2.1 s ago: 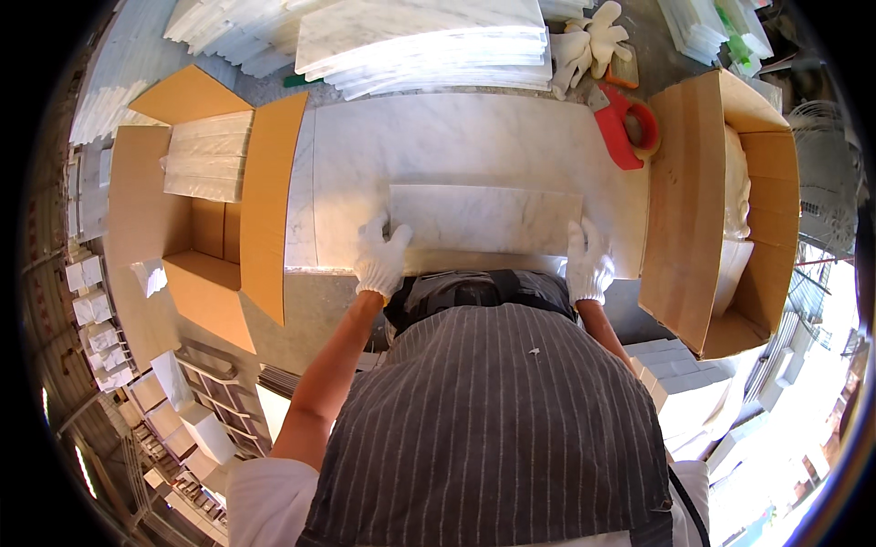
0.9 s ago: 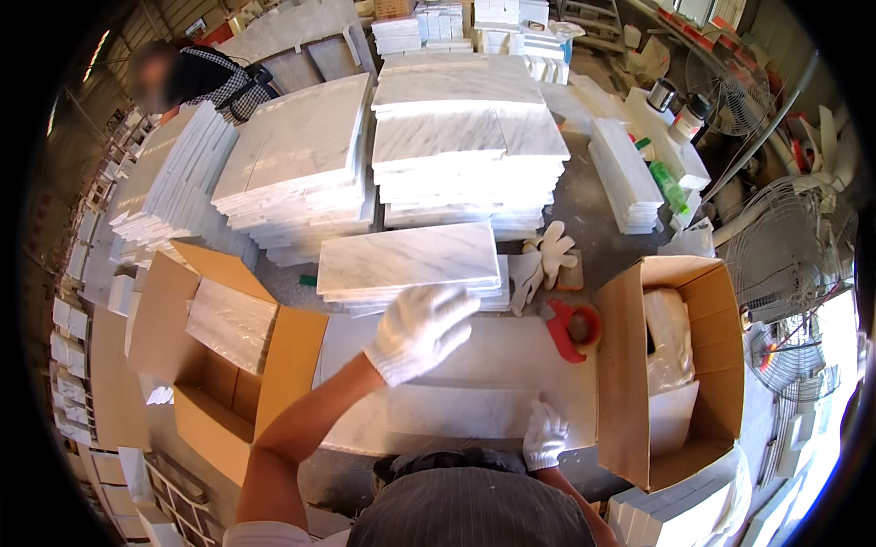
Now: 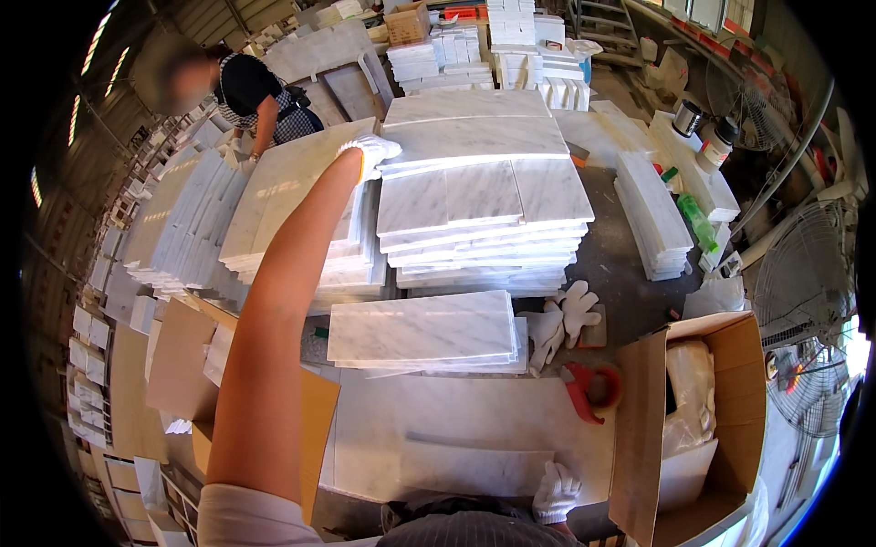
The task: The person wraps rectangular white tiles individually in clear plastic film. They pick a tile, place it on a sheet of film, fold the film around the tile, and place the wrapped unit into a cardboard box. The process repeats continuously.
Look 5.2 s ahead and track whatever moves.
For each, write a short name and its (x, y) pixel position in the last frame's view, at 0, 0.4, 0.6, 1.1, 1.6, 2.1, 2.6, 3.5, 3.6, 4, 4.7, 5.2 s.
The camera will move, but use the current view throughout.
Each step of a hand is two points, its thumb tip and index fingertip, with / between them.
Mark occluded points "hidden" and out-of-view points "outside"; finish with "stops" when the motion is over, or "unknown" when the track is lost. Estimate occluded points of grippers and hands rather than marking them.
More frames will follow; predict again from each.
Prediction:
white marble tile: (475, 139) (480, 152) (480, 152) (492, 175) (490, 163) (509, 298) (481, 470) (478, 464) (477, 465) (478, 468) stops
clear plastic film sheet: (476, 485) (476, 485) (476, 485) (476, 485) (476, 485) (476, 485) (476, 485) (476, 485) (476, 485) (481, 501) (469, 506) (470, 507)
left hand: (401, 151)/(396, 152) (429, 136)/(412, 134) (459, 134)/(439, 128) (515, 207)/(499, 136) (511, 192)/(495, 130) (502, 341)/(521, 243) (467, 493)/(502, 450) (482, 490)/(514, 448) (485, 490)/(517, 448) (480, 482)/(485, 441) (415, 469)/(388, 442) (500, 538)/(505, 523)
right hand: (545, 479)/(549, 464) (545, 480)/(550, 464) (545, 480)/(550, 465) (542, 480)/(547, 467) (539, 477)/(545, 464) (541, 474)/(546, 460) (545, 476)/(552, 465) (559, 513)/(575, 505) (544, 509)/(560, 495) (536, 498)/(530, 503) (550, 485)/(559, 469) (529, 506)/(538, 498)

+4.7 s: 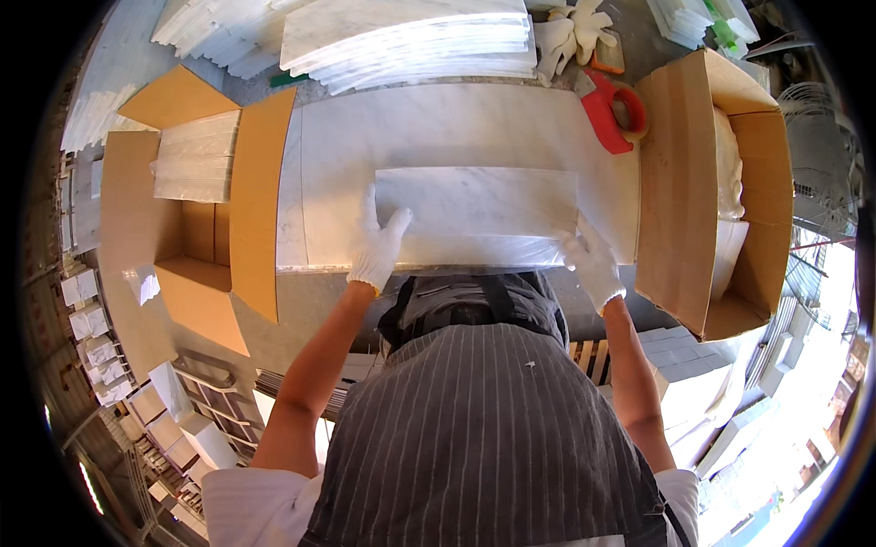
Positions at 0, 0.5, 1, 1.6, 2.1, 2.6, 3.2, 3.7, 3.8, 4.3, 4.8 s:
clear plastic film sheet: (476, 260) (477, 260) (474, 268) (470, 266) (474, 181) (480, 169) stops
left hand: (404, 214)/(367, 189) (519, 305)/(522, 285) (384, 264)/(374, 267) (385, 253)/(398, 256) (362, 123)/(402, 122) (430, 216)/(408, 178) (394, 164)/(390, 159) (376, 159)/(378, 159) (378, 158)/(378, 158) (376, 210)/(359, 182) (484, 124)/(480, 99)
right hand: (569, 237)/(575, 220) (542, 269)/(547, 264) (551, 263)/(550, 278) (562, 248)/(543, 252) (583, 154)/(546, 150) (518, 233)/(512, 203) (554, 159)/(558, 160) (561, 157)/(563, 158) (560, 154)/(561, 157) (560, 144)/(565, 161) (557, 141)/(562, 161)

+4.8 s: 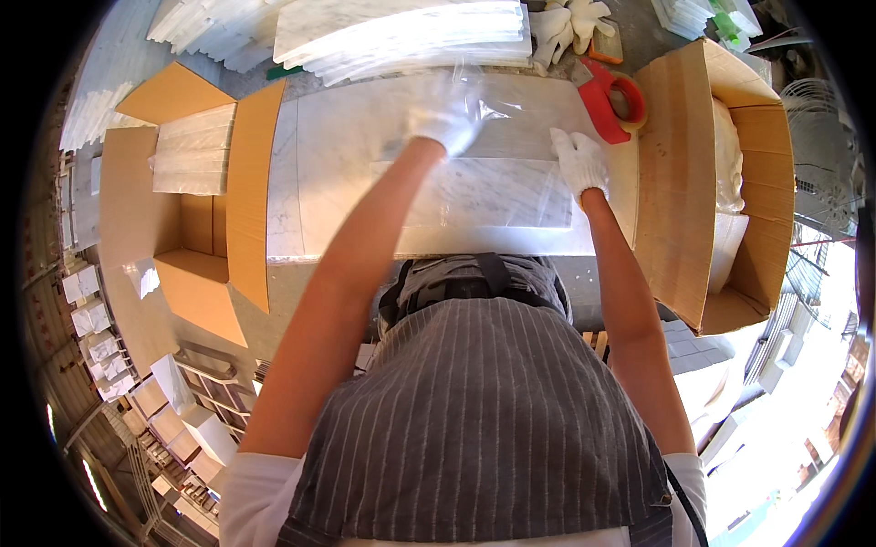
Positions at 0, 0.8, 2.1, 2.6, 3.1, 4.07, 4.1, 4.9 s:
clear plastic film sheet: (478, 153) (470, 161) (468, 160) (467, 161) (476, 169) (474, 132) (476, 123) (482, 127)
left hand: (485, 113)/(481, 88) (418, 152)/(408, 127) unknown
right hand: (558, 132)/(563, 152) (557, 138)/(561, 158) (556, 162)/(561, 182) (557, 160)/(561, 180) (555, 154)/(559, 172) (548, 134)/(548, 153) (549, 133)/(548, 154) (558, 134)/(556, 156)

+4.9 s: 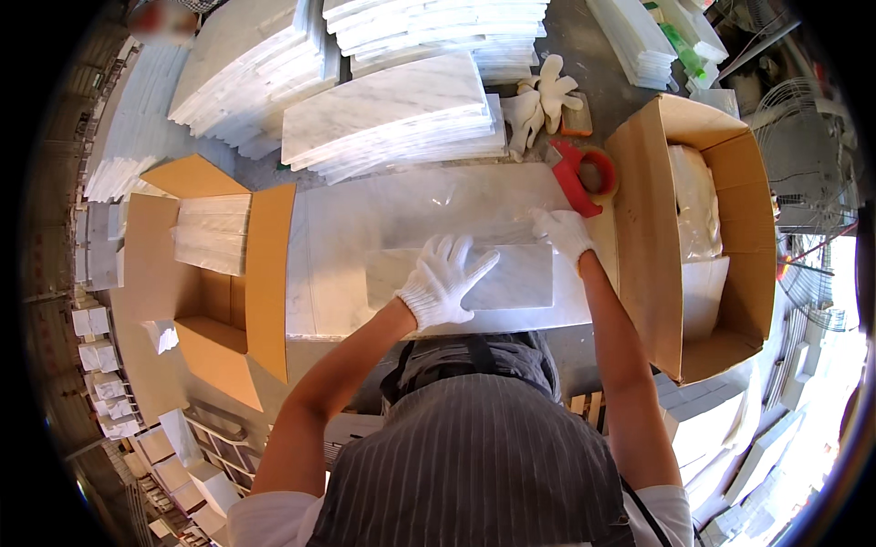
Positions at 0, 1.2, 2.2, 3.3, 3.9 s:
clear plastic film sheet: (465, 215) (454, 213) (453, 242) (462, 308) (460, 310)
left hand: (469, 312)/(494, 252) (396, 267)/(369, 251) (398, 249)/(367, 220) (377, 298)/(373, 298) (384, 318)/(383, 327)
right hand: (535, 212)/(536, 232) (533, 196)/(535, 183) (554, 255)/(548, 244) (541, 346)/(537, 337) (536, 349)/(530, 339)

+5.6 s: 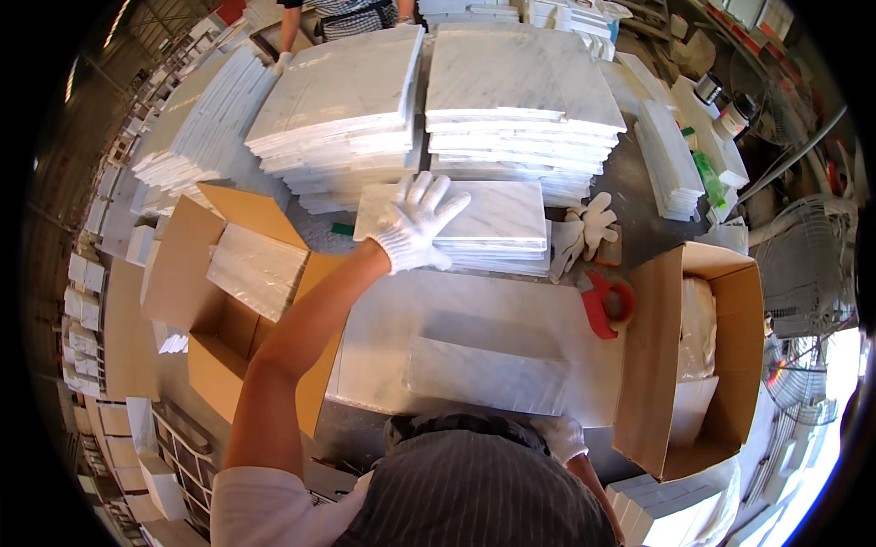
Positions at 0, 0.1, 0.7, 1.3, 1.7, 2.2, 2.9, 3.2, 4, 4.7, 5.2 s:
white marble tile: (452, 211) (445, 212) (449, 224) (460, 201) (490, 358) (491, 379) (490, 377) (488, 371) stops
clear plastic film sheet: (483, 388) (479, 392) (476, 399) (473, 396) (477, 399) (487, 417) (474, 414) (480, 412) (483, 414) (477, 419) (484, 385)
left hand: (440, 260)/(460, 194) (441, 261)/(464, 191) (440, 259)/(466, 205) (435, 207)/(446, 173) (476, 354)/(478, 328) (485, 403)/(509, 365) (491, 371)/(501, 341) (478, 407)/(522, 356) (485, 405)/(529, 372) (406, 389)/(377, 355) (392, 377)/(390, 362)
right hand: (532, 422)/(530, 420) (530, 424)/(530, 424) (530, 426)/(533, 429) (527, 424)/(532, 420) (527, 417)/(528, 418) (528, 416)/(527, 419) (528, 417)/(529, 417) (530, 415)/(529, 414) (531, 418)/(530, 418) (552, 432)/(550, 422) (561, 379)/(568, 374)

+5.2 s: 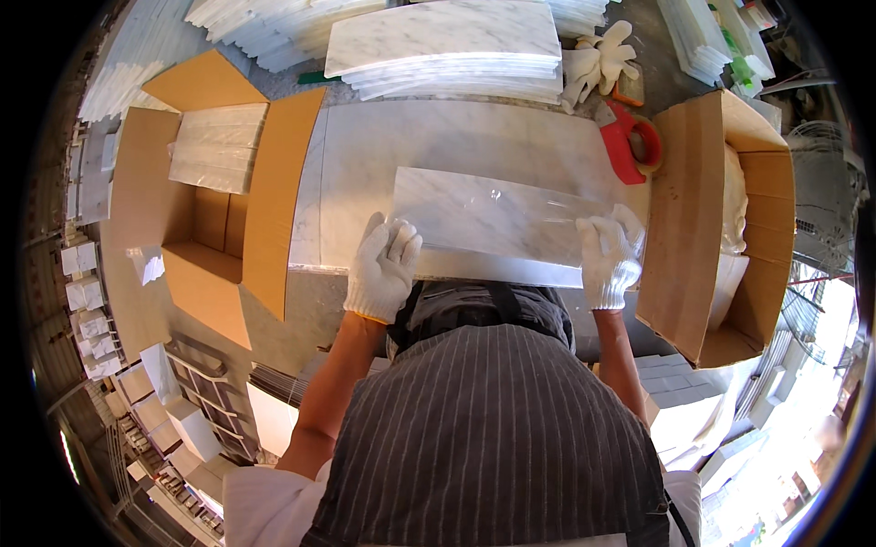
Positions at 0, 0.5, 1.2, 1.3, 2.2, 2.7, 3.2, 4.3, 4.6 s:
white marble tile: (495, 215) (495, 215) (494, 213) (492, 216) (499, 268) (480, 230) (474, 220) (480, 218) (470, 222)
clear plastic film sheet: (495, 230) (496, 220) (490, 217) (488, 221) (498, 268) (484, 245) (478, 234) (480, 218) (470, 222)
left hand: (382, 228)/(381, 212) (487, 233)/(492, 200) (434, 167)/(422, 156) (428, 174)/(416, 164) (403, 278)/(416, 278) (396, 225)/(412, 256) (376, 237)/(349, 232) (376, 206)/(373, 192) (425, 226)/(365, 183)
right hand: (587, 226)/(596, 221) (577, 225)/(590, 213) (590, 202)/(599, 195) (589, 202)/(596, 194) (570, 214)/(583, 210) (558, 181)/(541, 214) (558, 173)/(545, 215) (570, 163)/(566, 138) (545, 240)/(531, 154)

